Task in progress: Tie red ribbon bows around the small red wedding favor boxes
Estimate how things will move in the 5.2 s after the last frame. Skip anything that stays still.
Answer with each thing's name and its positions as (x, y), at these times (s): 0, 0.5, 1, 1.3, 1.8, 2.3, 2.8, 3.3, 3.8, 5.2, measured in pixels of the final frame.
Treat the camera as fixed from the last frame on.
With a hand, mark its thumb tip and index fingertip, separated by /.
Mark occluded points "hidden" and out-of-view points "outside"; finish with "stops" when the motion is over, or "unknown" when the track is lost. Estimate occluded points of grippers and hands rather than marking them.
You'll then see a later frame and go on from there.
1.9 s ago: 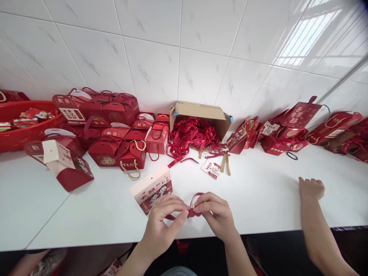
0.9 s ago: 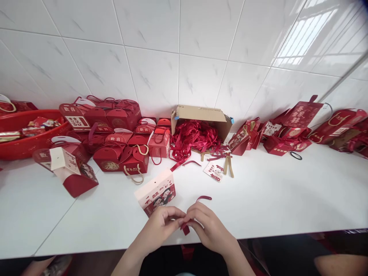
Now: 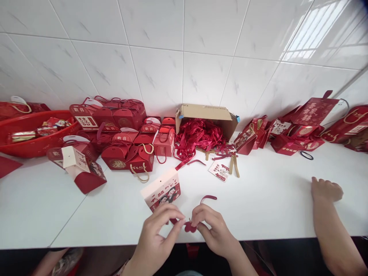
pink-topped wedding favor box: (162, 192) (178, 199) (185, 206) (184, 207) (184, 210) (183, 211) (185, 215) (188, 216) (189, 217) (188, 219)
red ribbon strap with flower end: (188, 225) (188, 222) (184, 213) (183, 211) (180, 208) (168, 208) (177, 203) (180, 208) (181, 208) (180, 227)
left hand: (180, 219)/(182, 223) (171, 197)/(170, 183) (180, 204)/(182, 203) (180, 204)/(183, 203) (175, 212)/(168, 199) (150, 209)/(154, 209) (173, 200)/(185, 191) (182, 208)/(190, 204) (183, 207)/(191, 206) (178, 222)/(183, 224)
right hand: (197, 222)/(191, 229) (201, 218)/(200, 222) (196, 204)/(190, 206) (195, 201)/(189, 204) (192, 201)/(191, 194) (190, 205)/(191, 202) (190, 216)/(191, 213) (189, 217)/(190, 212) (190, 216)/(190, 212) (193, 223)/(189, 223)

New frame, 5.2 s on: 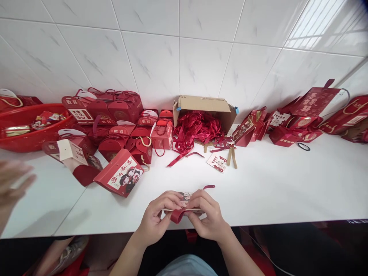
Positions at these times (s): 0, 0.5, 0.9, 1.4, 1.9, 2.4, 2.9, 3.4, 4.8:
pink-topped wedding favor box: (184, 207) (184, 206) (191, 204) (270, 159) (273, 155) stops
red-topped wedding favor box: (120, 174) (120, 174) (120, 174) (121, 174) (141, 178) (153, 183) (172, 179) stops
red ribbon strap with flower end: (178, 215) (177, 204) (196, 195) hidden hidden hidden hidden hidden hidden
thin red ribbon strap: (195, 153) (195, 153) (195, 153) (195, 153) (195, 153) (191, 159) (209, 168) (195, 194) (188, 211)
left hand: (176, 210)/(180, 212) (175, 204)/(172, 200) (148, 197)/(134, 181) (123, 181)/(107, 175) (133, 184)/(129, 177) (144, 187)/(142, 182) (165, 183)/(160, 176) (187, 194)/(185, 192) (153, 190)/(139, 183)
right hand: (190, 211)/(186, 211) (187, 207)/(187, 204) (200, 208)/(198, 196) (254, 166)/(270, 163) (208, 179)/(206, 175) (186, 158)/(187, 155) (206, 170)/(201, 165) (194, 198)/(191, 194) (190, 219)/(193, 212)

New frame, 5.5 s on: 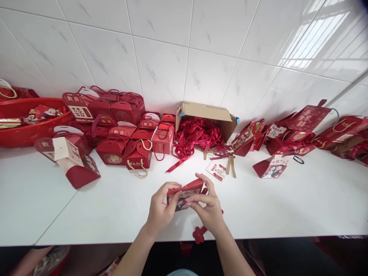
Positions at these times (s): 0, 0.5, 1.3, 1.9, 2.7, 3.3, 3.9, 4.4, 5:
red-topped wedding favor box: (184, 196) (184, 198) (186, 201) (191, 204) (185, 222) (188, 215) (189, 216) (188, 216) (190, 225)
thin red ribbon strap: (187, 202) (185, 196) (183, 198) (182, 200) (177, 213) (179, 210) (179, 213) (181, 216) (185, 219)
left hand: (178, 192)/(180, 190) (180, 194)/(181, 193) (187, 194)/(170, 176) (159, 202)/(159, 209) (174, 196)/(175, 194) (178, 206)/(184, 203) (184, 210)/(188, 214) (181, 215)/(187, 208) (177, 219)/(189, 216)
right hand: (189, 201)/(186, 203) (191, 195)/(186, 197) (189, 192)/(189, 192) (200, 191)/(199, 193) (191, 219)/(190, 217) (195, 215)/(192, 214) (192, 215)/(191, 213) (194, 215)/(192, 213) (192, 219)/(191, 198)

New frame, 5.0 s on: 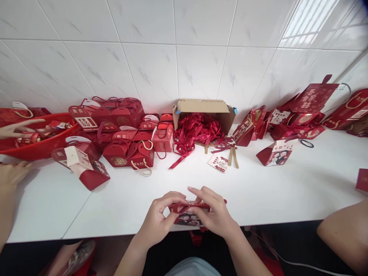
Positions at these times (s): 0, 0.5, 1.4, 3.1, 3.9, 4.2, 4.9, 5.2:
red-topped wedding favor box: (189, 213) (187, 209) (215, 197) (274, 164) stops
cream-topped wedding favor box: (87, 167) (87, 167) (87, 167) hidden (176, 194) stops
red ribbon strap with flower end: (205, 225) (205, 225) (205, 225) (199, 180) stops
thin red ribbon strap: (182, 208) (181, 208) (217, 176) (291, 147) stops
thin red ribbon strap: (219, 150) (219, 150) (219, 150) (219, 150) (216, 150) (215, 155) (216, 165) (209, 184)
small white card with red print: (218, 163) (218, 163) (218, 163) (218, 163) (213, 161) stops
left hand: (178, 209)/(188, 206) (178, 206)/(186, 205) (194, 212)/(191, 190) unknown
right hand: (191, 207)/(188, 189) (191, 204)/(190, 206) (225, 185)/(227, 189) (192, 199)/(187, 187) (212, 150)/(214, 147) (212, 152)/(214, 149) (218, 156)/(215, 150) (214, 171)/(211, 164)

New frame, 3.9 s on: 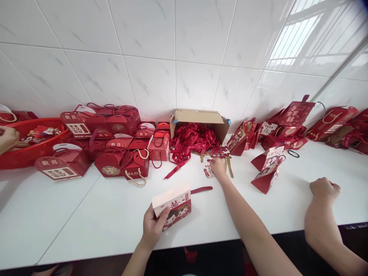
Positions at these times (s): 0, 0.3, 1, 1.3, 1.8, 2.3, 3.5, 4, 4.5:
thin red ribbon strap: (212, 159) (211, 164) (213, 176) (207, 197) (201, 210) (178, 212) (185, 213) (183, 251) (183, 254)
left hand: (167, 206)/(167, 202) (170, 209)/(170, 204) (171, 209)/(170, 204) (171, 208)/(166, 199) (169, 205)/(170, 202) (170, 206)/(173, 206) (168, 210)/(173, 199) (175, 233)/(185, 241) (170, 236)/(173, 231)
right hand: (208, 160)/(210, 157) (209, 162)/(210, 158) (215, 167)/(212, 161) (212, 182)/(208, 175) (206, 202)/(204, 198) (183, 209)/(182, 212) (194, 210)/(191, 211) (189, 240)/(186, 253) (196, 246)/(190, 260)

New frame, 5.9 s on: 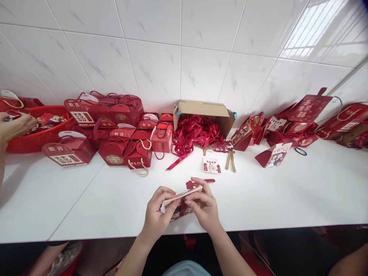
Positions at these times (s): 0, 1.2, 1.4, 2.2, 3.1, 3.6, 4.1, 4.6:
cream-topped wedding favor box: (182, 203) (181, 209) (184, 210) (185, 210) (184, 214) stops
thin red ribbon strap: (183, 207) (165, 194) (173, 204) (175, 211) (174, 215) (174, 215) (175, 214) (175, 211)
left hand: (176, 200)/(177, 202) (160, 193)/(155, 183) (168, 202)/(176, 197) (176, 210)/(184, 205) (173, 214)/(184, 212) (170, 217)/(183, 211) (170, 218)/(184, 211) (169, 219)/(172, 189)
right hand: (187, 200)/(186, 201) (185, 207)/(192, 196) (186, 209)/(193, 199) (186, 209)/(192, 201) (185, 213)/(195, 212) (185, 213)/(194, 212) (185, 212)/(191, 210) (185, 211)/(192, 208)

